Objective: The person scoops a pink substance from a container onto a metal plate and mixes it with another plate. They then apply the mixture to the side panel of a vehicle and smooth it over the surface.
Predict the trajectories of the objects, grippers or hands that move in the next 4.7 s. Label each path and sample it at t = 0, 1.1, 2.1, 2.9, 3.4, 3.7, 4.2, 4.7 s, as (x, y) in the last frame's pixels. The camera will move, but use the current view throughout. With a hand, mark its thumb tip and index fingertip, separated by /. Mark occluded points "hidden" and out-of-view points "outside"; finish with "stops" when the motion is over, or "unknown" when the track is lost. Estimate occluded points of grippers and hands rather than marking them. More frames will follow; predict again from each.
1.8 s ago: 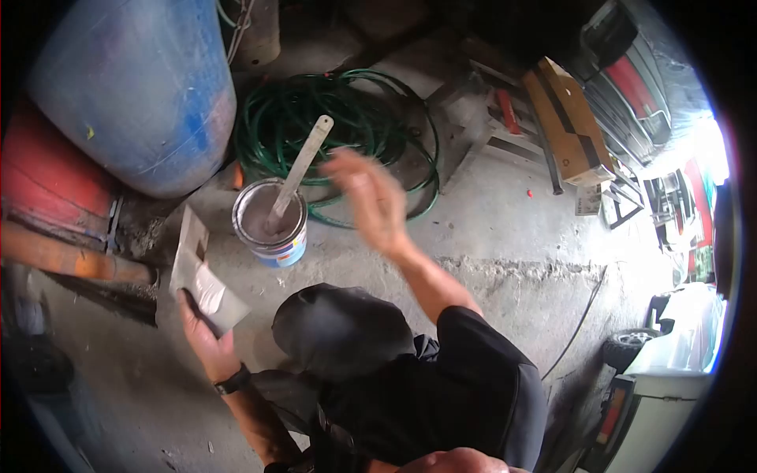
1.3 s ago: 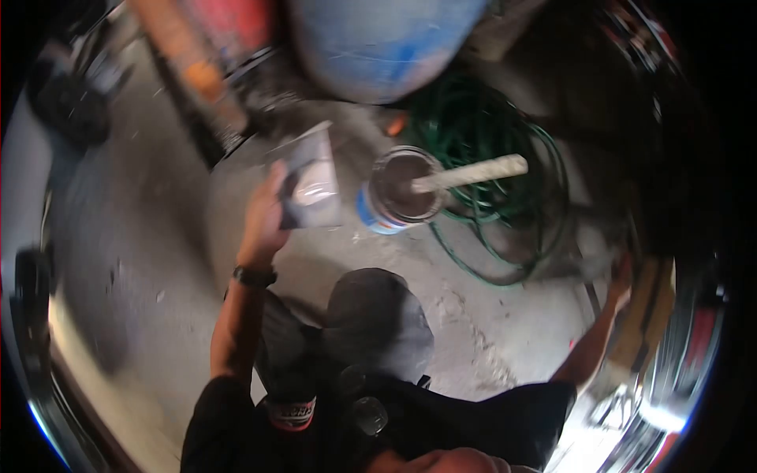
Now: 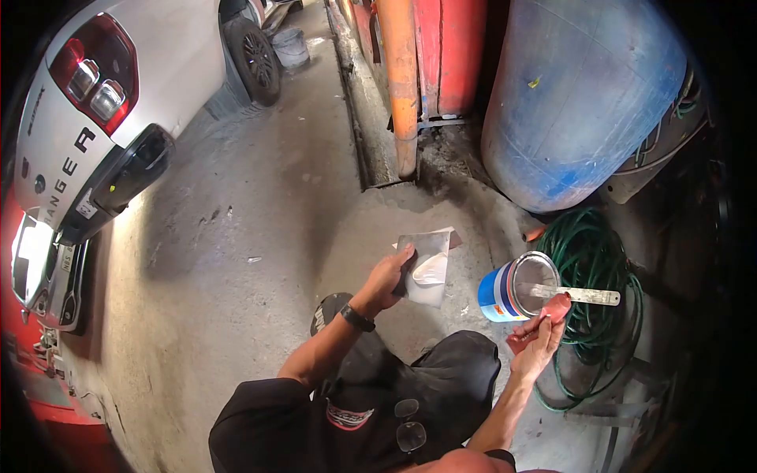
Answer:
metal mixing plate with pink filler: (425, 267) (485, 270) (491, 299) (487, 294) (457, 265) (460, 252) (472, 241) (414, 242)
metal spreader plate: (453, 239) (474, 226) (490, 246) (514, 249) (486, 235) (474, 213) (494, 221) (427, 186)
red hardener tube: (548, 315) (523, 300) (528, 313) (581, 363) (616, 382) (632, 390) (652, 401) (652, 401)
left hand: (409, 243)/(423, 254) (482, 233)/(493, 248) (501, 265)/(499, 290) (479, 282)/(484, 277) (447, 242)/(459, 245) (448, 239)/(454, 239) (453, 239)/(472, 244) (392, 214)/(408, 225)
right hand: (549, 317)/(547, 310) (529, 302)/(520, 295) (538, 313)/(524, 310) (593, 348)/(586, 341) (655, 424)/(663, 416) (656, 402)/(655, 404) (492, 347)/(480, 328) (470, 213)/(464, 212)

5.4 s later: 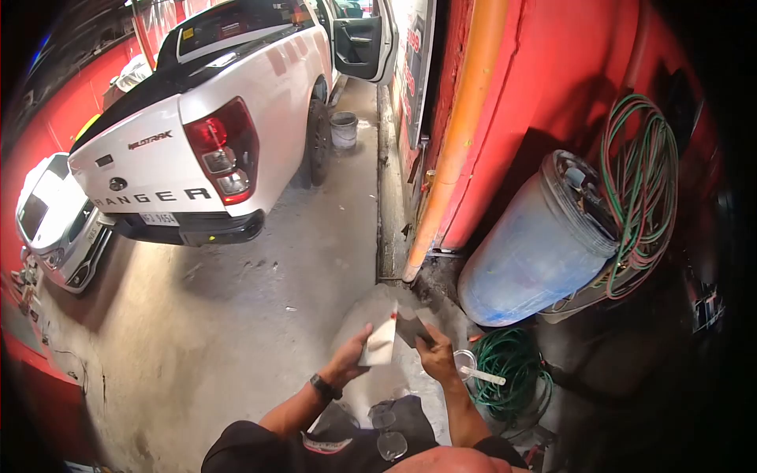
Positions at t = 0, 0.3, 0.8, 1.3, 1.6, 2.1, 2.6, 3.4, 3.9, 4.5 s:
metal mixing plate with pink filler: (380, 339) (332, 340) (282, 296) (291, 329) (265, 317) (263, 327) (268, 329) (276, 326) (260, 333) (266, 333)
metal spreader plate: (413, 330) (371, 315) (339, 340) (332, 314) (298, 331) (293, 322) (319, 316) (289, 368) (310, 348) (287, 340)
left hand: (366, 325)/(387, 332) (315, 319)/(329, 341) (253, 281)/(281, 290) (265, 308)/(294, 306) (242, 307)/(267, 323) (247, 314)/(266, 337) (250, 313)/(278, 330) (250, 316)/(279, 307) (241, 322)/(270, 333) (246, 320)/(268, 338)
right hand: (415, 342)/(416, 327) (383, 341)/(361, 318) (348, 361)/(318, 351) (349, 334)/(320, 315) (313, 347)/(289, 327) (299, 347)/(276, 330) (337, 331)/(309, 310) (307, 377)/(270, 360) (320, 367)/(296, 345) (309, 361)/(277, 338)

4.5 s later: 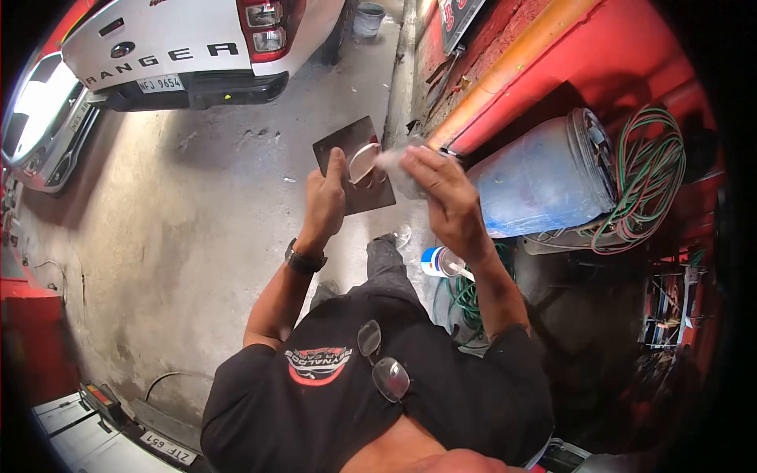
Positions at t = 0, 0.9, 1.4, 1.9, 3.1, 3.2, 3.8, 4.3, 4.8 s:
metal mixing plate with pink filler: (354, 167) (321, 148) (332, 170) (333, 166) (316, 146) (324, 159) (345, 169) (347, 172) (337, 169)
metal spreader plate: (410, 166) (397, 189) (404, 170) (392, 169) (393, 199) (403, 190) (424, 160) (426, 157) (405, 176)
left hand: (335, 150)/(352, 174) (295, 132)/(323, 130) (306, 156)/(334, 157) (314, 152)/(344, 168) (292, 130)/(324, 130) (295, 136)/(326, 131) (313, 162)/(339, 169) (324, 157)/(353, 168) (306, 152)/(340, 158)
right hand: (425, 190)/(404, 161) (423, 220)/(396, 193) (413, 189)/(388, 167) (385, 203)/(368, 180) (398, 223)/(374, 212) (414, 215)/(397, 194) (432, 182)/(414, 154) (412, 193)/(398, 162) (414, 192)/(391, 171)

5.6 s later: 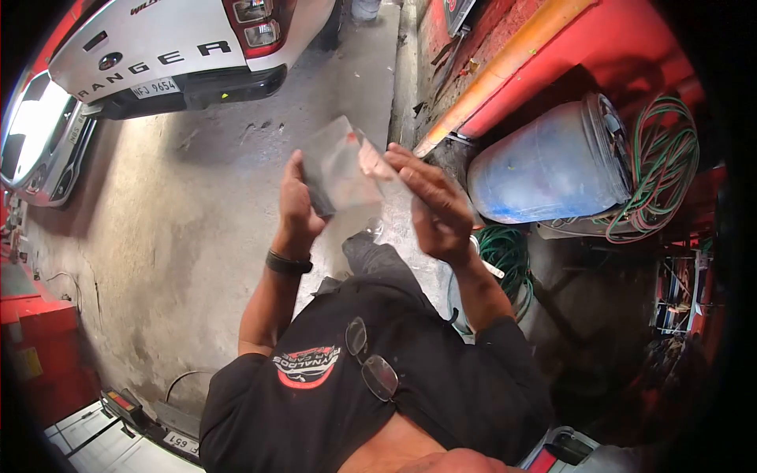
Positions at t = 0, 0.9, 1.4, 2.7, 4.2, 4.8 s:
metal mixing plate with pink filler: (341, 168) (381, 42) (378, 3) outside outside outside
metal spreader plate: (408, 183) (442, 37) outside outside outside outside
left hand: (299, 148)/(333, 140) (369, 30)/(388, 43) outside/(383, 1) outside outside outside
right hand: (411, 201)/(396, 175) (433, 52)/(422, 32) (410, 3)/outside outside outside outside

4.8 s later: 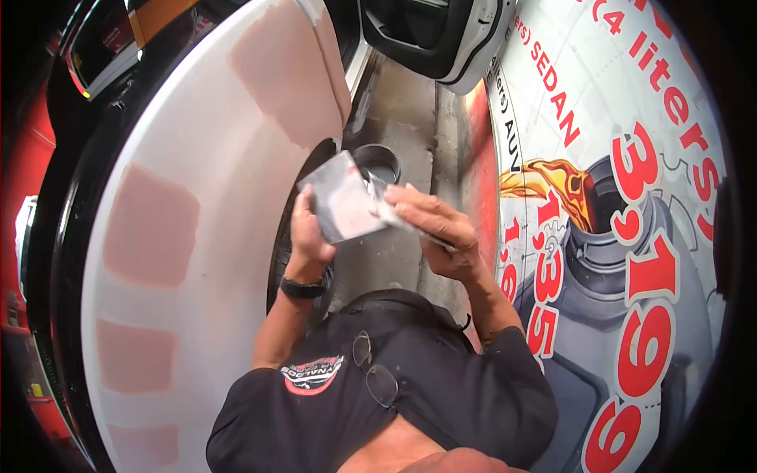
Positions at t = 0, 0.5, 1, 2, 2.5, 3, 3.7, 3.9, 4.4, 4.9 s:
metal mixing plate with pink filler: (344, 197) (334, 202) (336, 203) (341, 197) (354, 192) (364, 189) (352, 187) stops
metal spreader plate: (412, 221) (405, 177) (396, 188) (402, 194) (393, 217) (395, 216) (393, 188) (404, 170) (418, 189) (409, 227)
left hand: (308, 183)/(336, 172) (310, 195)/(337, 191) (313, 194)/(340, 194) (311, 187)/(341, 181) (334, 183)/(355, 195) (338, 178)/(372, 168) (325, 180)/(357, 183) (334, 181)/(367, 191) (321, 174)/(353, 173) (326, 175)/(352, 182)
right hand: (413, 236)/(393, 208) (420, 199)/(395, 175) (393, 214)/(374, 190) (413, 212)/(388, 191) (388, 240)/(369, 228) (404, 224)/(382, 201) (391, 213)/(376, 190) (396, 203)/(383, 178) (431, 210)/(408, 189) (410, 250)/(391, 241)

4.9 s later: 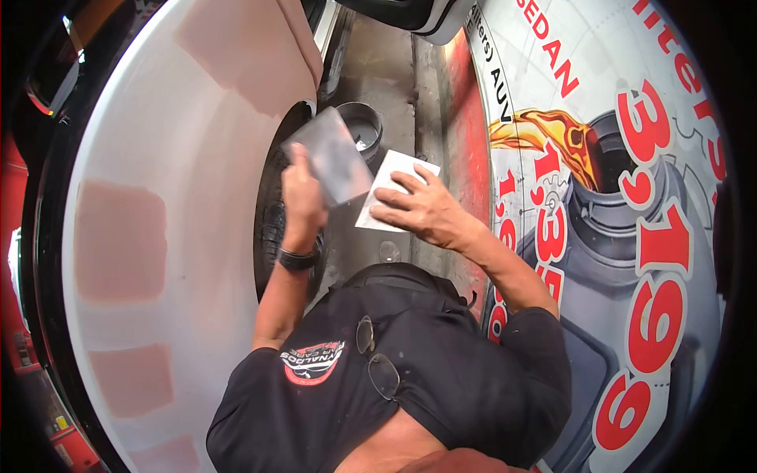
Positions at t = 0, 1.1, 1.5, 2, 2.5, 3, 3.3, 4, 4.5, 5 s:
metal mixing plate with pink filler: (329, 157) (329, 167) (335, 172) (333, 165) (318, 142) (347, 168) (313, 151) (339, 170) (372, 183) (350, 165)
metal spreader plate: (397, 192) (397, 153) (382, 160) (397, 134) (397, 184) (392, 153) (401, 209) (384, 180) (415, 163) (395, 189)
left hand: (297, 144)/(328, 147) (305, 167)/(336, 174) (309, 160)/(340, 160) (305, 153)/(335, 163) (270, 133)/(305, 118) (318, 158)/(345, 150) (278, 152)/(306, 137) (311, 164)/(332, 164) (352, 167)/(374, 165) (340, 157)/(359, 181)
right hand: (401, 218)/(379, 210) (400, 181)/(377, 151) (394, 182)/(363, 167) (418, 159)/(387, 136) (399, 210)/(380, 200) (409, 181)/(382, 162) (415, 186)/(401, 181) (422, 203)/(393, 180) (424, 183)/(411, 159) (392, 220)/(368, 205)

